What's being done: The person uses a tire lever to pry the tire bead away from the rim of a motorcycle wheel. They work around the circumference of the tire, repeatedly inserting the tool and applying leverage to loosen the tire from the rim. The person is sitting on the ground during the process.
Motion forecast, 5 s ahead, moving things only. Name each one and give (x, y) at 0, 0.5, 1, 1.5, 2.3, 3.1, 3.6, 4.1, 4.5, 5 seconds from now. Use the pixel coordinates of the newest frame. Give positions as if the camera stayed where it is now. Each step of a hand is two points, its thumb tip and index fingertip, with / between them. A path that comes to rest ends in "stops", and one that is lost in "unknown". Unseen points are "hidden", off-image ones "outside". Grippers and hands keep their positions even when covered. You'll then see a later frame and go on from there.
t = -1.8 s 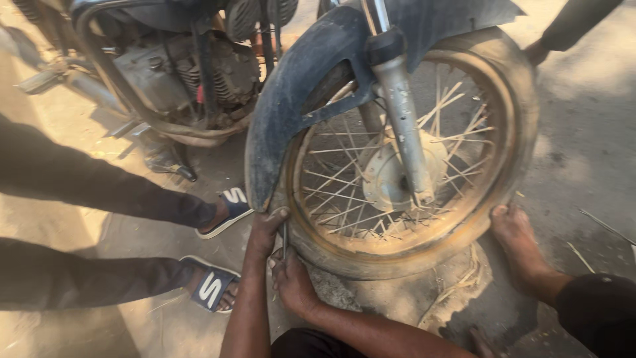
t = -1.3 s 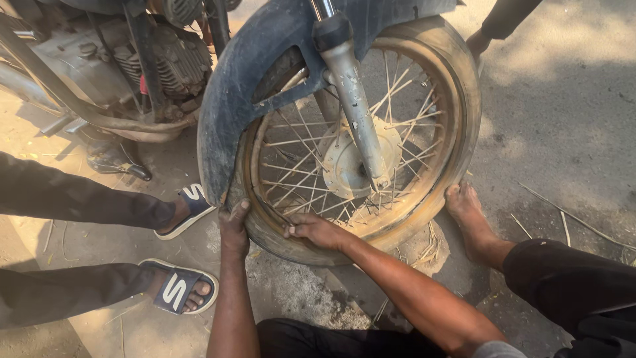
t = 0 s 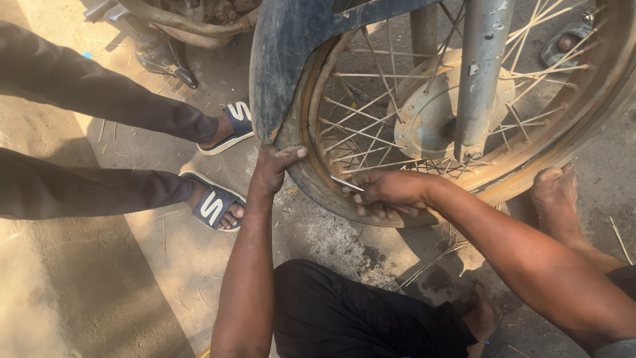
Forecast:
metal tire lever with red handle: (351, 186) (323, 202) (319, 261) (375, 181) (379, 183) (377, 189) (357, 212) (343, 260) (313, 289) outside
left hand: (303, 153)/(290, 120) (303, 147)/(296, 129) (304, 146)/(294, 127) (308, 134)/(300, 121) (306, 135)/(300, 123) (309, 135)/(303, 110) (312, 128)/(301, 113) (293, 171)/(284, 152) (300, 168)/(291, 157) (278, 149)/(277, 133)
right hand: (358, 192)/(346, 195) (318, 232)/(316, 220) (342, 262)/(335, 256) (397, 186)/(389, 185) (399, 191)/(393, 188) (390, 195)/(386, 199) (355, 238)/(353, 227) (515, 241)/(512, 220) (543, 252)/(555, 238) (418, 53)/(405, 26)

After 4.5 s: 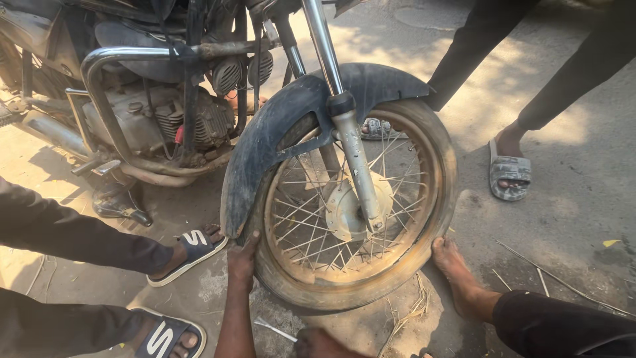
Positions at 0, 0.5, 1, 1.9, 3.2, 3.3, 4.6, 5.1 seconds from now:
metal tire lever with red handle: (279, 332) (313, 139) (365, 136) (361, 191) (302, 219) (299, 228) (274, 258) (262, 267)
left hand: (259, 234)/(246, 230) (245, 221)/(237, 211) (234, 234)/(222, 223) (261, 281)/(261, 274) (264, 214)/(258, 211) (262, 216)/(257, 211) (255, 225)/(250, 219) (254, 233)/(251, 223)
right hand: (412, 256)/(418, 250) (334, 160)/(326, 148) (386, 156)/(382, 143) (352, 200)/(346, 203) (317, 234)/(316, 227) (317, 238)/(315, 232) (276, 285)/(271, 275) (243, 304)/(242, 305)

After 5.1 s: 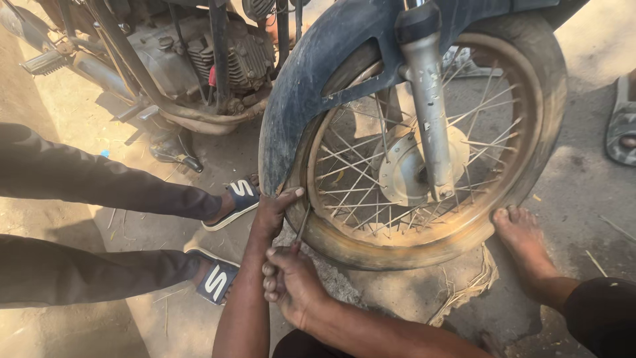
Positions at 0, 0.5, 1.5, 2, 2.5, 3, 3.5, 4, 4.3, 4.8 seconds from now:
metal tire lever with red handle: (302, 229) (318, 232) (353, 188) (359, 178) (378, 206) (389, 217) (371, 193) (367, 202) (363, 205) (336, 229)
left hand: (298, 192)/(298, 181) (300, 188)/(299, 173) (316, 165)/(311, 149) (322, 164)/(313, 151) (316, 165)/(308, 145) (312, 169)/(306, 150) (311, 168)/(306, 151) (312, 167)/(306, 152) (313, 165)/(310, 156) (321, 168)/(318, 156)
right hand: (278, 263)/(278, 263) (318, 269)/(321, 269) (357, 221)/(363, 228) (358, 213)/(358, 220) (392, 234)/(389, 238) (407, 240)/(403, 246) (391, 204)/(399, 203) (384, 204)/(400, 212) (379, 207)/(375, 217) (327, 255)/(328, 246)

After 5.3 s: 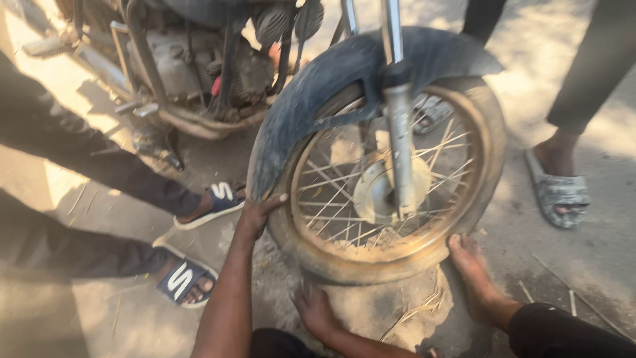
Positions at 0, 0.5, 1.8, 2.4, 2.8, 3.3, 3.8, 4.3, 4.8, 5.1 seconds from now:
metal tire lever with red handle: (328, 206) (371, 136) hidden (486, 227) (346, 223) (347, 224) (332, 250) (329, 263) (331, 270) (303, 288)
left hand: (284, 199)/(279, 184) (285, 200)/(283, 185) (281, 200)/(267, 188) (297, 199)/(285, 183) (296, 209)/(281, 190) (303, 212)/(288, 184) (305, 206)/(292, 182) (303, 203)/(298, 184) (295, 211)/(284, 192) (294, 216)/(290, 199)
right hand: (296, 297)/(300, 298) (388, 169)/(390, 152) (441, 222)/(448, 221) (440, 218)/(446, 215) (364, 223)/(361, 221) (362, 221)/(355, 219) (337, 264)/(335, 271) (311, 278)/(312, 280) (332, 299)/(331, 300) (302, 300)/(303, 295)

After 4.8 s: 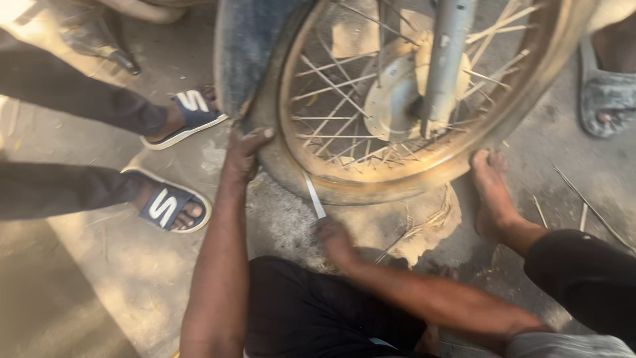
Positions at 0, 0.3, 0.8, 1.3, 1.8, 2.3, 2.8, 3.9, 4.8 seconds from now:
metal tire lever with red handle: (316, 201) (283, 227) (341, 178) (329, 167) (337, 189) (354, 166) (354, 180) (340, 204) (314, 209)
left hand: (271, 136)/(257, 110) (270, 143)/(265, 120) (269, 144)/(258, 115) (270, 141)/(255, 112) (275, 141)/(256, 108) (287, 141)/(264, 110) (293, 142)/(272, 108) (300, 144)/(284, 121) (281, 136)/(276, 148)
right hand: (316, 230)/(315, 231) (282, 239)/(283, 234) (342, 194)/(340, 191) (338, 195)/(341, 200) (363, 184)/(365, 180) (382, 163)/(387, 159) (369, 173)/(373, 172) (331, 224)/(337, 223) (356, 204)/(362, 197)

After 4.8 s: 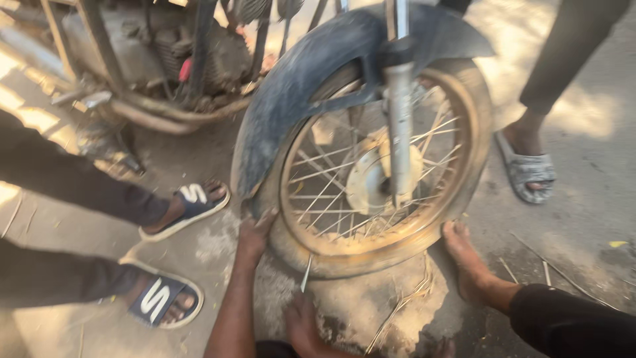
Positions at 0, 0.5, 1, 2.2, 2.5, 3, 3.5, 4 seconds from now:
metal tire lever with red handle: (306, 275) (294, 268) (354, 283) (310, 117) (394, 132) (487, 169) (548, 285) hidden
left hand: (275, 213)/(270, 223) (268, 211)/(263, 207) (273, 199)/(253, 193) (248, 214)/(241, 223) (240, 234)/(239, 226) (244, 235)/(238, 224) (268, 268)/(264, 254) (286, 238)/(280, 223)
right hand: (343, 268)/(347, 261) (449, 236)/(456, 233) (376, 295)/(376, 285) (338, 131)/(333, 124) (419, 139)/(412, 128) (504, 177)/(501, 171) (461, 257)/(464, 252) (439, 246)/(454, 237)

